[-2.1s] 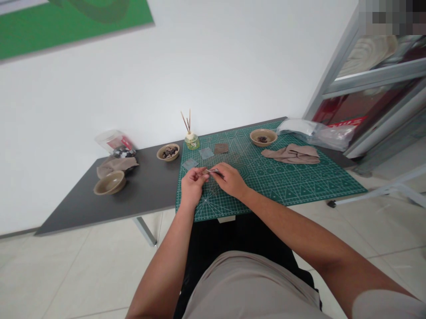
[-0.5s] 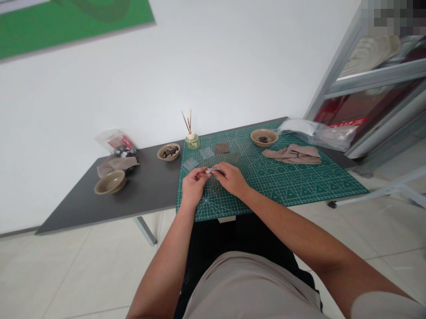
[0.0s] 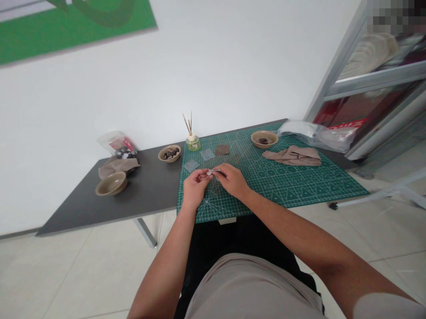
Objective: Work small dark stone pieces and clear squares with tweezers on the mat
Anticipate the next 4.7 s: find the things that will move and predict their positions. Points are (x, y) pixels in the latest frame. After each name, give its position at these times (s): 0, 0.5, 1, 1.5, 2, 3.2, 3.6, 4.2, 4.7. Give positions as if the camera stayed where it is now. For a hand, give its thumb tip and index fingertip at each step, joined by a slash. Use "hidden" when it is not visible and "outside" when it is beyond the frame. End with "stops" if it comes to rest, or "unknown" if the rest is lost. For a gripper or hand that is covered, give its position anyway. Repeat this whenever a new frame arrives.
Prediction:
worn grey sandpaper square: (212, 172) (211, 171) (214, 170) (220, 166) (211, 172) hidden hidden hidden hidden
left hand: (212, 176)/(209, 171) (211, 174)/(208, 169) (213, 176)/(210, 171) (207, 171)/(205, 169) (211, 174)/(206, 173) (207, 177)/(208, 180) (208, 175)/(207, 177) stops
right hand: (214, 172)/(211, 173) (213, 172)/(213, 175) (214, 173)/(213, 174) (219, 166)/(216, 166) (215, 175)/(207, 171) (213, 179)/(204, 171) (213, 179)/(204, 171) (215, 178)/(205, 168) (215, 178)/(205, 167)

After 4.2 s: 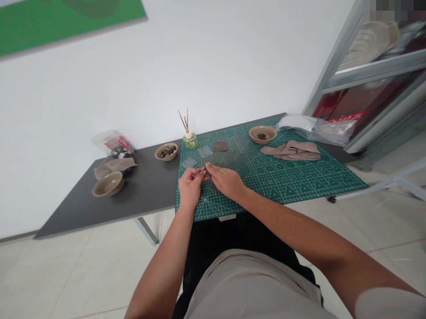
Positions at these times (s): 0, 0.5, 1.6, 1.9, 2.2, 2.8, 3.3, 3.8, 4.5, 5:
right hand: (213, 175)/(203, 166) (212, 176)/(202, 165) (216, 170)/(207, 162) (219, 164)/(213, 157) (220, 164)/(213, 156) (210, 178)/(200, 170) (211, 177)/(202, 170) (212, 176)/(202, 167) stops

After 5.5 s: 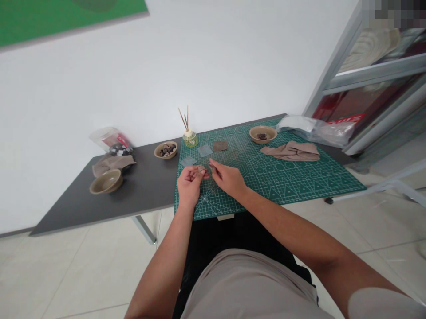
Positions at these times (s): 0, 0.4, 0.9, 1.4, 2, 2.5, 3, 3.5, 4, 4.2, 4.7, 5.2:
left hand: (205, 171)/(200, 169) (209, 171)/(206, 170) (214, 175)/(214, 174) (218, 179)/(220, 176) (219, 182)/(222, 174) (219, 184)/(219, 174) stops
right hand: (214, 171)/(208, 160) (218, 165)/(218, 156) (220, 170)/(219, 164) (224, 165)/(224, 160) (224, 177)/(220, 172) (220, 182)/(218, 182) (219, 183)/(216, 185) (220, 182)/(219, 183) (221, 184)/(223, 185) (221, 180)/(221, 182) (220, 184)/(223, 185) (221, 183)/(223, 184)

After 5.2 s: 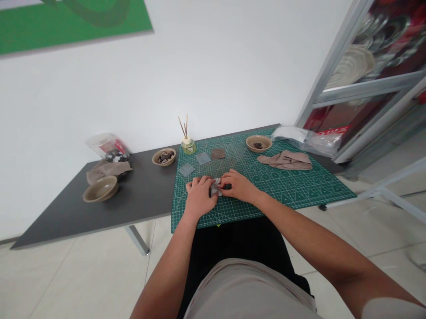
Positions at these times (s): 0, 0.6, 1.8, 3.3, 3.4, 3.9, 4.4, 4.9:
worn grey sandpaper square: (215, 187) (214, 188) (215, 188) (214, 188) (215, 188) (218, 188) (217, 187) (223, 173)
left hand: (216, 193)/(216, 185) (215, 193)/(216, 185) (216, 192)/(217, 184) (216, 192)/(216, 185) (217, 192)/(216, 185) (216, 188)/(217, 177) (209, 184)/(210, 183) (208, 184)/(206, 182)
right hand: (220, 191)/(222, 192) (218, 190)/(219, 192) (219, 188)/(220, 189) (218, 190)/(221, 190) (220, 186)/(221, 188) (218, 182)/(218, 180) (216, 194)/(215, 178) (222, 174)/(224, 173)

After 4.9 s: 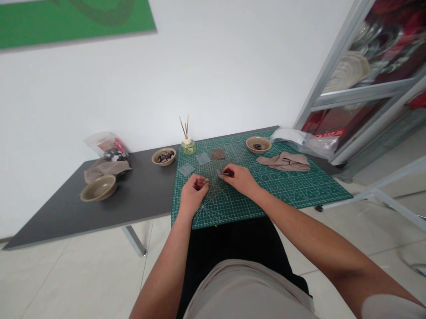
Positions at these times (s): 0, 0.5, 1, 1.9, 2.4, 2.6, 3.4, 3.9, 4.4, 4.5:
worn grey sandpaper square: (223, 174) (218, 154) (215, 159) hidden hidden (216, 155) (216, 155) (214, 157) (212, 160) (218, 156)
grey sandpaper square with pale back: (203, 159) (203, 159) (203, 159) (200, 163) (200, 159) (201, 164) (206, 182) stops
brown sandpaper square: (218, 154) (218, 154) (218, 154) (218, 154) (218, 154) (218, 154) (218, 154) (215, 154) (207, 160) (207, 161)
left hand: (208, 184)/(206, 182) (208, 185)/(207, 184) (209, 185)/(208, 184) (205, 184)/(203, 188) (201, 183)/(200, 184) (195, 182)/(196, 173) (204, 184)/(200, 189) stops
right hand: (223, 174)/(224, 174) (225, 154)/(218, 154) (220, 162)/(216, 160) (198, 170)/(196, 162) (198, 160)/(200, 161) (206, 178)/(205, 179) (215, 157)/(219, 151) (213, 163)/(215, 157) (212, 162)/(212, 156) (216, 159)/(218, 151)

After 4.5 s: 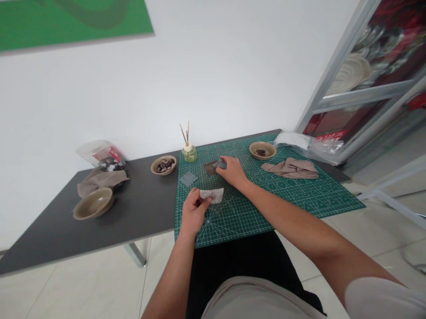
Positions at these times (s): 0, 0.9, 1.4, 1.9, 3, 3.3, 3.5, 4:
worn grey sandpaper square: (222, 163) (234, 159) stops
grey sandpaper square with pale back: (212, 196) (213, 196) (213, 196) (213, 196) (205, 181) (215, 177) (220, 177) (225, 177)
brown sandpaper square: (210, 168) (209, 169) (207, 163) (209, 162) (215, 160) stops
left hand: (210, 198)/(205, 204) (211, 198)/(205, 205) (211, 198)/(204, 206) (211, 198)/(205, 206) (203, 185)/(205, 182) (208, 183)/(211, 184) (206, 184)/(206, 180) (210, 187)/(208, 184)
right hand: (219, 167)/(221, 158) (206, 175)/(208, 162) (202, 169)/(205, 156) (212, 163)/(223, 153) (213, 164)/(207, 161) (216, 178)/(215, 177) (221, 177)/(220, 174) (223, 180)/(224, 177)

